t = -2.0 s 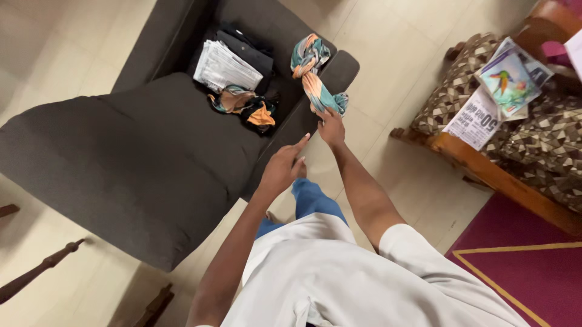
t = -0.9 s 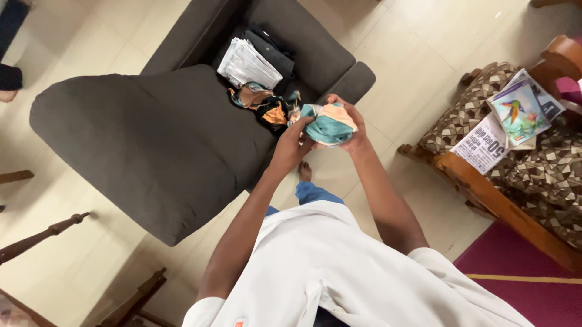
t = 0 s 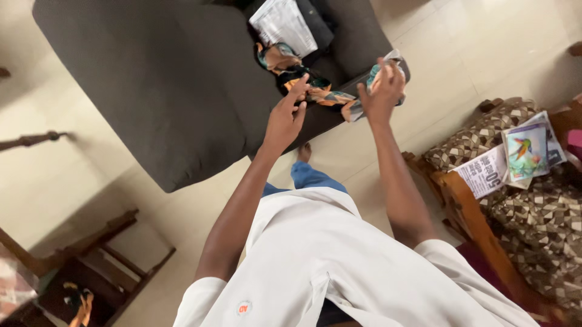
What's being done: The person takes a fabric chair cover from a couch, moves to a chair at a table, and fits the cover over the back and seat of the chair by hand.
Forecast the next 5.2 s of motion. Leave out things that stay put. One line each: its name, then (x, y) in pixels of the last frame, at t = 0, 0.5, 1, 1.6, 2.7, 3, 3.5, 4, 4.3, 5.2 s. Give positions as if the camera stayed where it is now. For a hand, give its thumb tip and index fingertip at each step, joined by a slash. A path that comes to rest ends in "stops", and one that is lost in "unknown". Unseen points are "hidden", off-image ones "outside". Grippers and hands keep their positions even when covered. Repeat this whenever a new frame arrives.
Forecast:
pale teal and peach fabric cover: (366, 91) (376, 47) (376, 47) (376, 47) (376, 47) (376, 47) hidden hidden hidden hidden
dark green and orange chair cover: (289, 71) (290, 5) (291, 0) (274, 29) outside outside outside outside outside outside
left hand: (304, 103)/(304, 75) (286, 42)/(280, 18) (288, 31)/(280, 11) (278, 56)/(276, 42) outside/(119, 325) outside outside outside outside outside
right hand: (364, 86)/(387, 63) (300, 54)/(298, 40) (297, 40)/(301, 30) (303, 53)/(298, 57) (191, 259)/(179, 256) (159, 291)/(167, 292) outside outside outside outside

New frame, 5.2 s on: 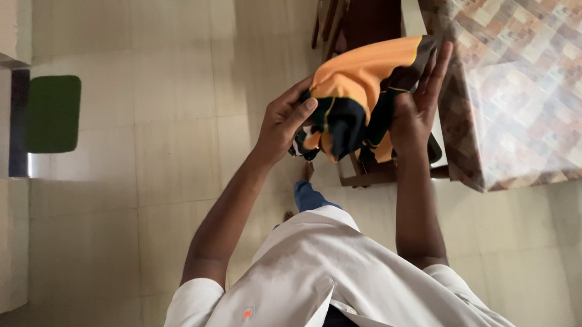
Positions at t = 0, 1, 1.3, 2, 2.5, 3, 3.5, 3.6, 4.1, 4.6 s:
dark green and orange chair cover: (359, 95) outside (480, 23) (509, 56) (547, 76) outside (566, 159) (566, 144) (565, 132) outside
left hand: (311, 100)/(318, 76) outside (380, 31)/(391, 9) (573, 3)/outside outside (577, 103)/outside outside outside outside outside
right hand: (394, 90)/(449, 46) outside outside (522, 73)/outside (471, 111)/(470, 108) outside (570, 232)/outside (568, 227)/(567, 207) (572, 180)/outside outside

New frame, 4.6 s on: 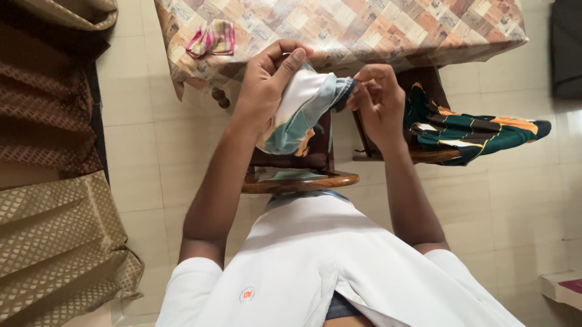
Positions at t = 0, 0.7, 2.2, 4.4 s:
dark green and orange chair cover: (300, 109) (305, 101) (298, 95) (279, 139)
left hand: (300, 54)/(308, 54) (290, 46)/(295, 37) (270, 34)/(280, 24) (381, 50)/(375, 37)
right hand: (352, 84)/(356, 78) (325, 124)/(326, 94) (348, 96)/(357, 91) (378, 21)/(388, 22)

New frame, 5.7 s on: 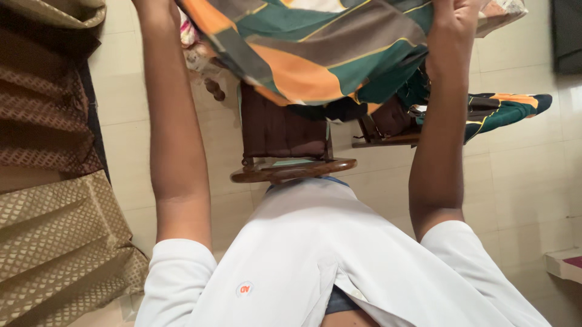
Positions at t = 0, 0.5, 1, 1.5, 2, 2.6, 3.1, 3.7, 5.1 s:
dark green and orange chair cover: (314, 56) (348, 93) (320, 93) (303, 58) (342, 89) (324, 83) (307, 55) (308, 76) (297, 71)
right hand: outside (345, 33)/(344, 32) (341, 60)/(345, 38) (375, 56)/(380, 49) (352, 35)/(351, 28) (355, 39)/(357, 31) (416, 35)/(415, 25) (404, 42)/(397, 38) (390, 57)/(383, 39)

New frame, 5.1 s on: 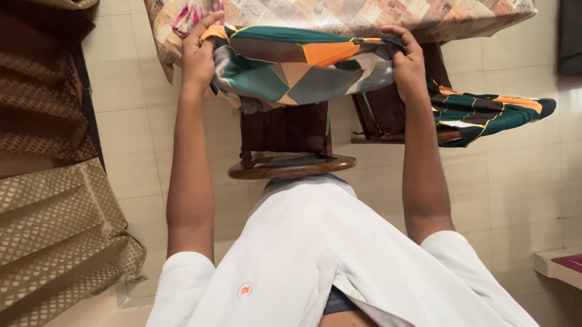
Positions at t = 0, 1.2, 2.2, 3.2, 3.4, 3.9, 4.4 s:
dark green and orange chair cover: (300, 65) (302, 18) (285, 36) (292, 93) stops
wooden chair with brown cushion: (287, 139) (287, 139) (287, 139) (287, 139) (287, 139) (288, 161) (296, 166)
right hand: (394, 54)/(388, 35) outside (338, 63)/(342, 58) (310, 118)/(311, 104) (301, 143)/(301, 129) (299, 179)/(301, 181) (302, 197)/(306, 201)

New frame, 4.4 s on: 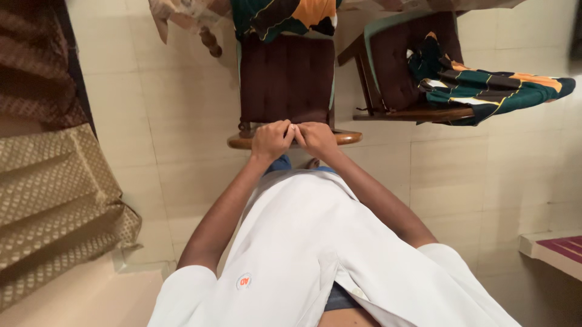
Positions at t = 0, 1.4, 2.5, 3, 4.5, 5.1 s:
wooden chair with brown cushion: (288, 95) (294, 99) (286, 101) (290, 98) (292, 109) (292, 113)
left hand: (291, 125)/(286, 131) (300, 129)/(295, 133) (238, 136)/(245, 140) (296, 129)/(291, 133) (318, 153)/(303, 139) (310, 161)/(296, 148)
right hand: (294, 128)/(298, 134) (307, 130)/(308, 136) (339, 131)/(330, 133) (312, 128)/(311, 132) (323, 135)/(326, 136) (316, 144)/(319, 147)

